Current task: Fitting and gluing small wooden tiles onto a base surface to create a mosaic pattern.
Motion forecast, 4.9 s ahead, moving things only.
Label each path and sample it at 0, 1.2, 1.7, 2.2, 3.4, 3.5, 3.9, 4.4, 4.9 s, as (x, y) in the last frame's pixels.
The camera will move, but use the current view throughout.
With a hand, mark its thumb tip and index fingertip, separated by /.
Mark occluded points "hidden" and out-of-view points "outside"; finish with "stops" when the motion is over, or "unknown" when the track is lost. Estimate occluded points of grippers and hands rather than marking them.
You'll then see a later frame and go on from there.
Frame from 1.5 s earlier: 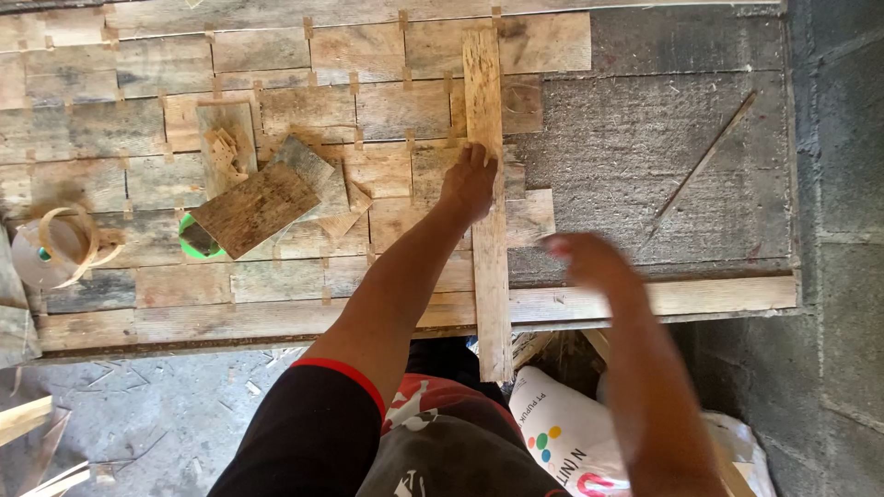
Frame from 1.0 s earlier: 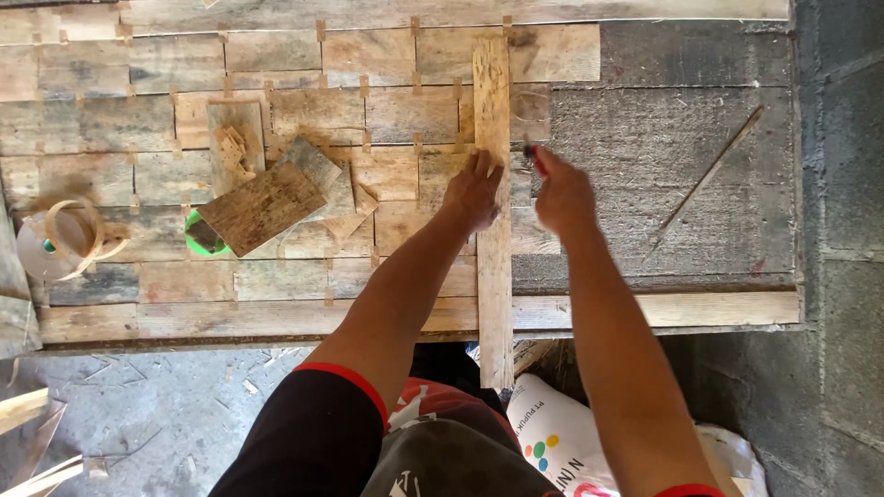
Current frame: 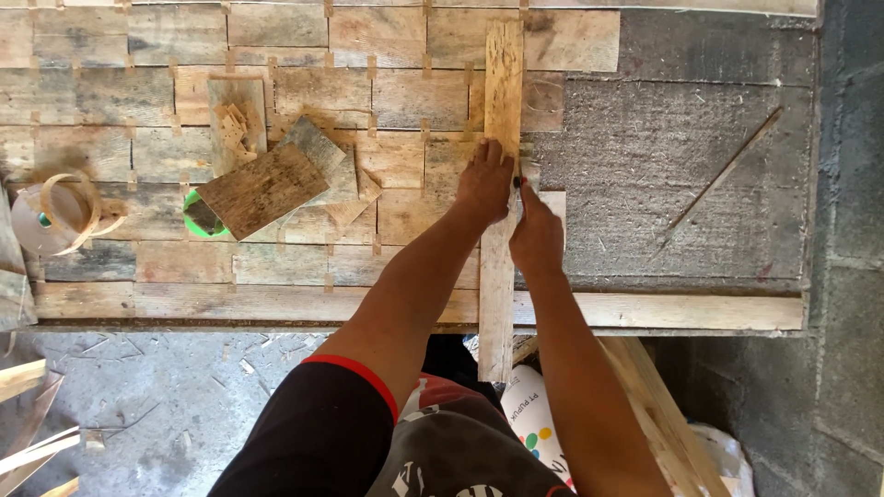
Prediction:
red utility knife: (521, 191) (527, 167) (523, 182) (520, 213) (526, 191) (522, 190) (520, 210) (518, 231) (518, 239)
right hand: (526, 211)/(526, 183) (533, 187)/(533, 156) (528, 198)/(526, 170) (526, 234)/(523, 205) (529, 213)/(532, 179) (525, 211)/(527, 179) (526, 227)/(524, 197) (521, 252)/(520, 220) (523, 261)/(523, 228)

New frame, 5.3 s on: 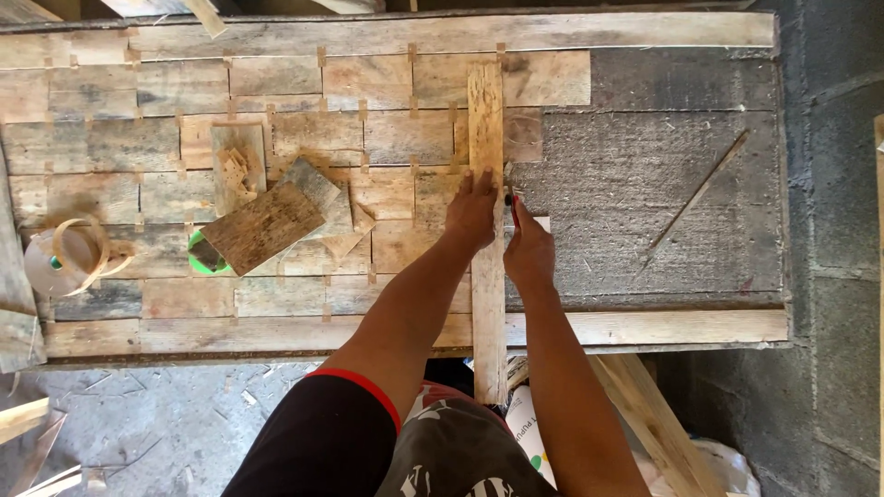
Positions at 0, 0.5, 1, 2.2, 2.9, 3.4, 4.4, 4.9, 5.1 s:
red utility knife: (512, 210) (509, 223) (510, 245) (510, 209) (509, 254) (596, 225) (601, 235) stops
right hand: (516, 230)/(520, 201) (514, 242)/(511, 209) (513, 271)/(510, 235) (514, 228)/(510, 196) (516, 279)/(513, 244) (579, 270)/(596, 218) (518, 187)/(526, 188) (532, 199)/(514, 174) (528, 194)/(519, 181)

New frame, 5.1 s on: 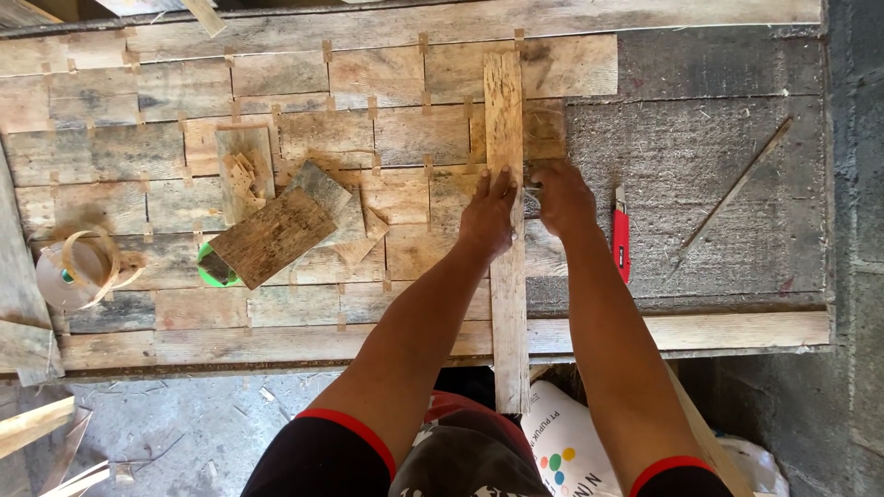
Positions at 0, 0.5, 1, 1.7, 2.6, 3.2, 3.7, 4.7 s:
long wooden straightedge plank: (507, 233) (507, 233) (507, 233) (500, 232) (490, 236) (483, 242) (491, 231) (367, 177)
small wood offcut: (532, 196) (540, 196) (549, 180) (565, 223) (448, 329) (424, 351) hidden hidden
left hand: (508, 236)/(513, 181) (512, 235)/(514, 181) (512, 235)/(515, 183) (520, 241)/(517, 193) (457, 330)/(452, 312) (405, 329)/(415, 326) (325, 381)/(320, 384) (329, 430)/(334, 421)
right hand: (545, 193)/(535, 179) (534, 207)/(533, 188) (546, 182)/(547, 180) (562, 221)/(558, 220) (512, 243)/(515, 245) (485, 340)/(481, 323) (476, 384)/(530, 340) (410, 359)/(430, 331)

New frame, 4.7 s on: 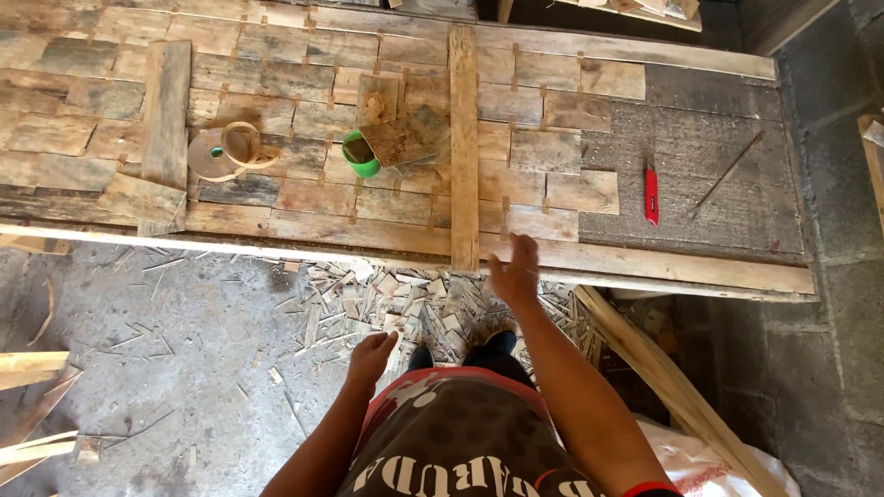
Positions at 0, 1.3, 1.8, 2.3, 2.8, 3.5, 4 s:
red utility knife: (651, 192) (651, 192) (660, 165) (588, 178) (513, 183) (525, 179) (525, 179)
long wooden straightedge plank: (464, 148) (464, 148) (464, 148) (464, 148) (459, 127) (462, 122) (459, 120)
thin wood sliver: (728, 171) (728, 171) (728, 171) (728, 171) (728, 171) (728, 171) (734, 147)
left hand: (395, 335)/(392, 340) (561, 217)/(541, 195) (524, 161)/(511, 152) (505, 163)/(496, 159) (486, 206)/(451, 175) (467, 187)/(439, 153) (537, 166)/(539, 142)
right hand: (489, 255)/(510, 229) (602, 135)/(596, 128) (650, 184)/(672, 158) (601, 193)/(605, 179) (530, 191)/(534, 173) (596, 177)/(616, 155) (695, 194)/(707, 185)

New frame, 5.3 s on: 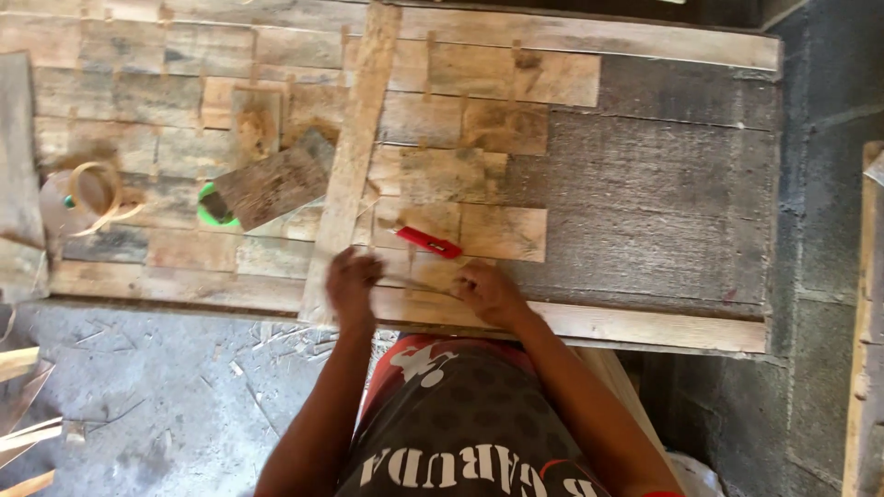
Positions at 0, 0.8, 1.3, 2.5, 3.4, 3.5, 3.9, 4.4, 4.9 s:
brown speckled wooden tile: (271, 188) (271, 188) (238, 215) (553, 198) (547, 191) (548, 194) stops
left hand: (357, 260)/(352, 247) (250, 262)/(238, 261) (231, 243)/(233, 249) (486, 230)/(493, 216) (490, 227)/(496, 216) (494, 226)/(496, 218) (498, 224)/(498, 219) (495, 218)/(500, 210) (494, 221)/(500, 208)
right hand: (455, 291)/(458, 283) (426, 258)/(431, 244) (432, 280)/(435, 264) (586, 207)/(600, 189) (579, 200)/(594, 180) (581, 194)/(596, 176) (576, 206)/(589, 185) stops

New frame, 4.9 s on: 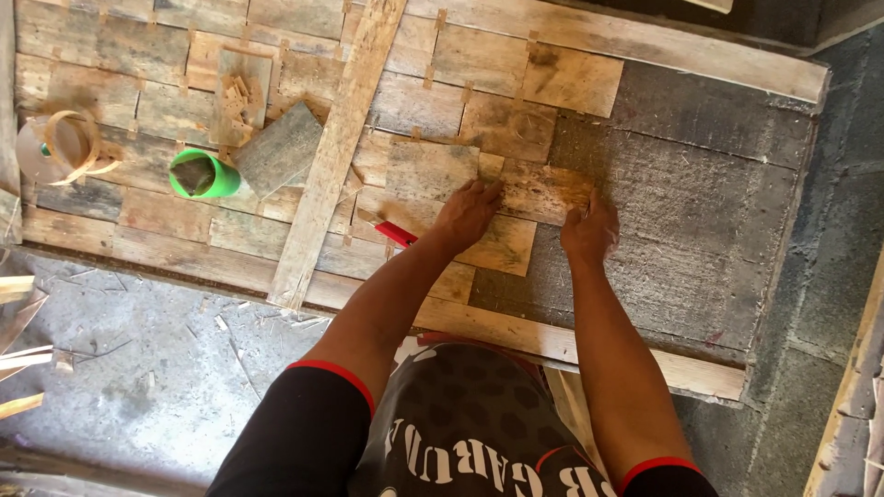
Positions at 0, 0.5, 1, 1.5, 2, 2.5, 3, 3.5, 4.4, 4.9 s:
brown speckled wooden tile: (544, 195) (543, 195) (540, 194) (544, 194) (535, 194) (536, 189) (544, 186) (546, 190) (533, 217) (533, 217)
pale gray-streaked wooden tile: (431, 171) (431, 171) (431, 171) (431, 171) (431, 171) (431, 171) (431, 171) (419, 175) (506, 183) (603, 153)
left hand: (489, 214)/(498, 200) (488, 216)/(500, 198) (490, 204)/(491, 206) (492, 194)/(503, 184) (492, 194)/(491, 202) (495, 196)/(491, 197) (494, 196)/(498, 187) (421, 218)/(426, 140) (484, 212)/(506, 148) (520, 181)/(533, 160)
right hand: (575, 210)/(597, 189) (571, 209)/(599, 189) (556, 216)/(593, 188) (560, 217)/(594, 189) (557, 216)/(582, 185) (560, 215)/(574, 183) (518, 226)/(509, 202) (524, 243)/(505, 202) (548, 202)/(553, 190) (644, 174)/(649, 163)

